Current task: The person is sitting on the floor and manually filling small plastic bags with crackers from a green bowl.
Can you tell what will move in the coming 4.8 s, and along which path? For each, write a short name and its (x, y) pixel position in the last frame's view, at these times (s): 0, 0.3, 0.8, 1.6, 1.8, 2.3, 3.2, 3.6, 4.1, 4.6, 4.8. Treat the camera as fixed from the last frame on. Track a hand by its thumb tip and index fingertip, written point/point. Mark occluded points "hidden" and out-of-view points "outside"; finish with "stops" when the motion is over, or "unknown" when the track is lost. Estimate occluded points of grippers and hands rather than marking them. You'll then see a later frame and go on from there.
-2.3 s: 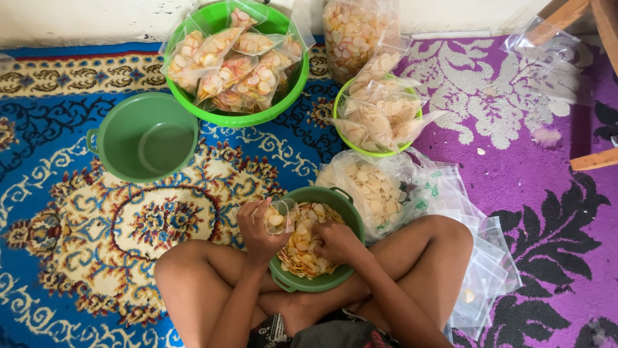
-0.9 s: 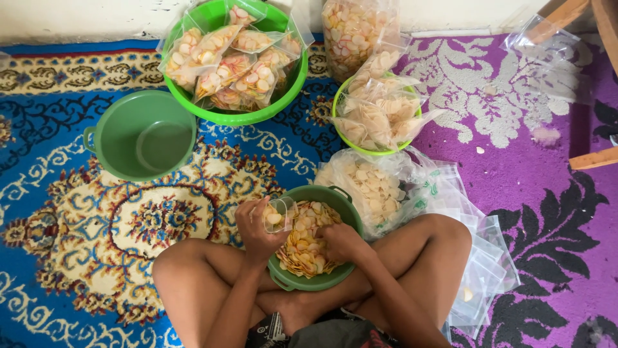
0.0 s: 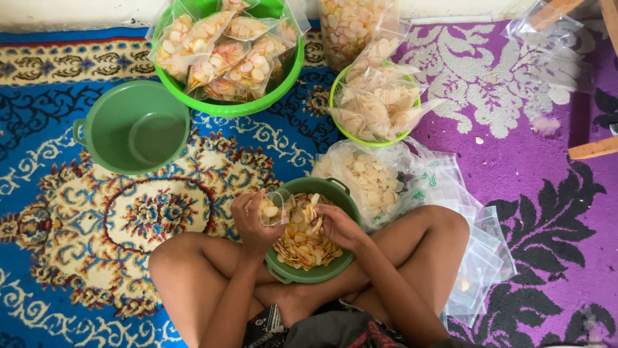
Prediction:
handful of round crackers: (312, 213) (313, 224) (325, 220) (324, 222) (324, 223) (331, 221) (323, 218) (325, 197) (281, 199) stops
right hand: (315, 209)/(309, 209) (321, 211)/(312, 212) (329, 204)/(325, 208) (324, 203)/(328, 210) (325, 202)/(318, 202) (333, 202)/(325, 196) (326, 198)/(319, 205) (330, 180)/(328, 192) (281, 187)/(283, 191) (279, 191)/(287, 195) (277, 190)/(284, 195)

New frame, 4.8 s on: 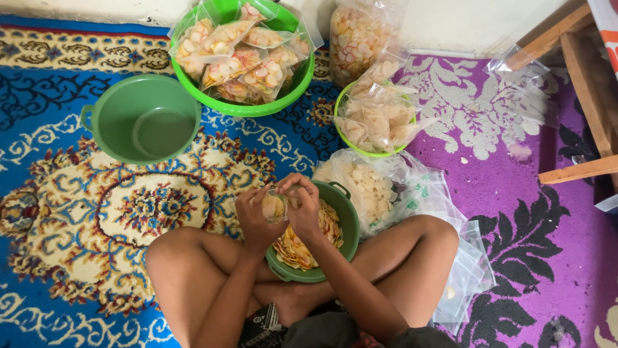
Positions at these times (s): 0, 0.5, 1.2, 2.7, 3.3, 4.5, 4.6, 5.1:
few round crackers: hidden hidden hidden (312, 232) (315, 209) hidden hidden hidden
right hand: (285, 191)/(293, 195) (295, 191)/(284, 165) (300, 187)/(296, 156) (310, 238)/(308, 231) (320, 207)/(319, 201) (285, 201)/(281, 196) (286, 199)/(281, 195) (283, 199)/(271, 183)

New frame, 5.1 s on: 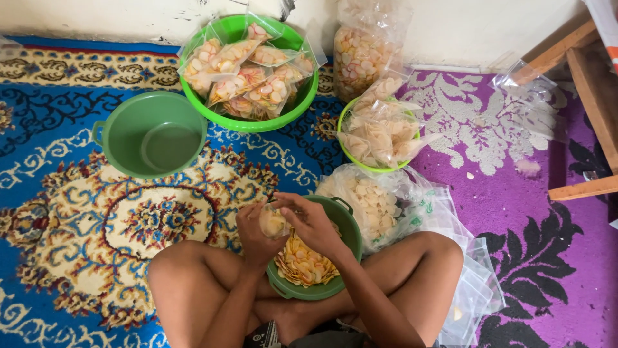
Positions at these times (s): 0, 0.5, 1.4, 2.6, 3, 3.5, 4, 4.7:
small clear zip bag of crackers: (274, 221) (270, 222) (254, 242) (252, 220) stops
few round crackers: hidden hidden hidden hidden (301, 239) (304, 232) (302, 213) hidden
left hand: (290, 223)/(266, 201) (291, 262)/(239, 203) (271, 254)/(238, 210) (275, 217)/(239, 202) (275, 217)/(239, 202) (276, 218)/(239, 203) (278, 222)/(242, 203) (271, 220)/(245, 204)
right hand: (285, 209)/(274, 194) (282, 289)/(281, 203) (303, 268)/(264, 223) (292, 246)/(292, 229) (297, 241)/(297, 233) (309, 227)/(311, 220) (307, 207)/(310, 198) (260, 219)/(256, 217)

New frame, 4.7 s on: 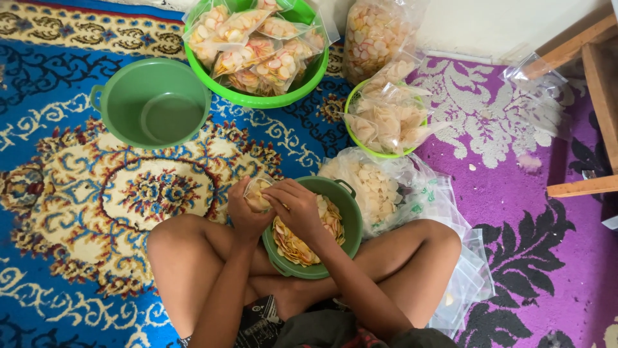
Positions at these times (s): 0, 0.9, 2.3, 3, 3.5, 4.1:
small clear zip bag of crackers: (258, 195) (315, 219) (317, 238) (320, 245) (319, 244) (313, 245)
left hand: (273, 195)/(248, 177) (306, 239)/(293, 182) (310, 218)/(312, 213) (314, 224)/(314, 219) (305, 226)/(303, 222) (292, 228)/(293, 226)
right hand: (265, 192)/(261, 189) (339, 243)/(321, 190) (332, 218)/(332, 215) (330, 220)/(331, 221) (334, 223)/(339, 228) (334, 223)/(334, 226)

